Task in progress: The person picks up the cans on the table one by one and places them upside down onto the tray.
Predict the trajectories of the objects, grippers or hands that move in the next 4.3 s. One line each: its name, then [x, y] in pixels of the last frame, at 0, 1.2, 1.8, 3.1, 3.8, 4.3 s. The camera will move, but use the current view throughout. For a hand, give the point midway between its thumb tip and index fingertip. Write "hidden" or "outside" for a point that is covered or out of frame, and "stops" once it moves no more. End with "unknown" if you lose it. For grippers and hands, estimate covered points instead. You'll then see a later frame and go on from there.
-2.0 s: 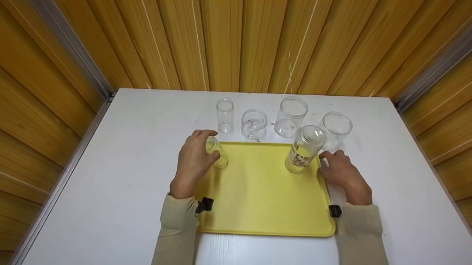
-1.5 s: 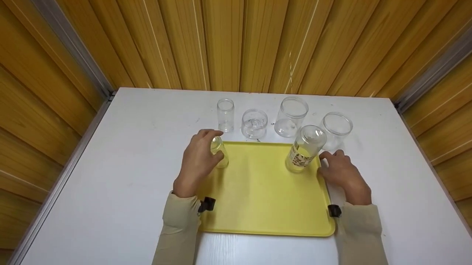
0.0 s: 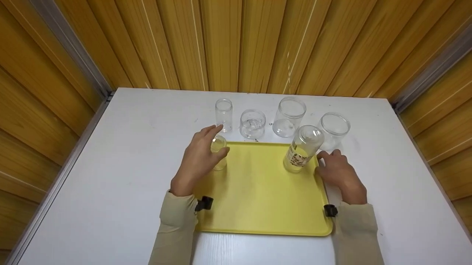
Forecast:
left hand: [229, 140] [230, 114] [230, 105] [236, 109] [234, 112] [220, 110]

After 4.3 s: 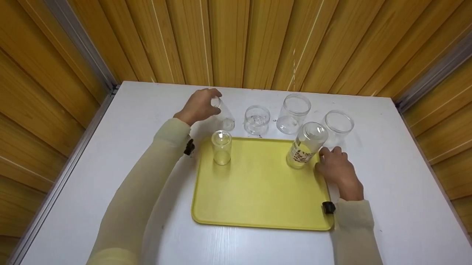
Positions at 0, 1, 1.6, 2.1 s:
left hand: [225, 106] [213, 101] [212, 107] [213, 115]

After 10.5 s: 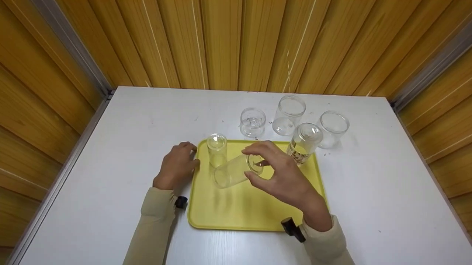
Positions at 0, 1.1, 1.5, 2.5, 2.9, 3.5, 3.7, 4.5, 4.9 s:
tall narrow clear jar: [237, 170] [222, 190] [215, 195] [212, 199] stops
right hand: [248, 166] [222, 188] [216, 194] [211, 201] [210, 201] [209, 202] [208, 201] [232, 175] [249, 164]

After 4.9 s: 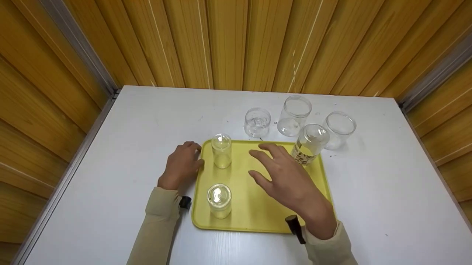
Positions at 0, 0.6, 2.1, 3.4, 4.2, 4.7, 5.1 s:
right hand: [254, 165] [286, 151] [338, 123] stops

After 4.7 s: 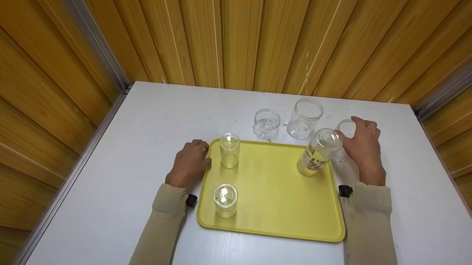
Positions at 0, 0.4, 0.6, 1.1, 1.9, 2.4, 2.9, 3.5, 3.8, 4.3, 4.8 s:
large wide clear jar: [347, 136] [348, 137] [347, 138] [355, 140] [368, 138] [373, 134] [372, 127] [370, 124] [366, 122] [357, 123] [345, 125]
right hand: [348, 127] [350, 128] [349, 127] [364, 127] [386, 127] [400, 125] [403, 122] [405, 117] [402, 116] [391, 117] [378, 118]

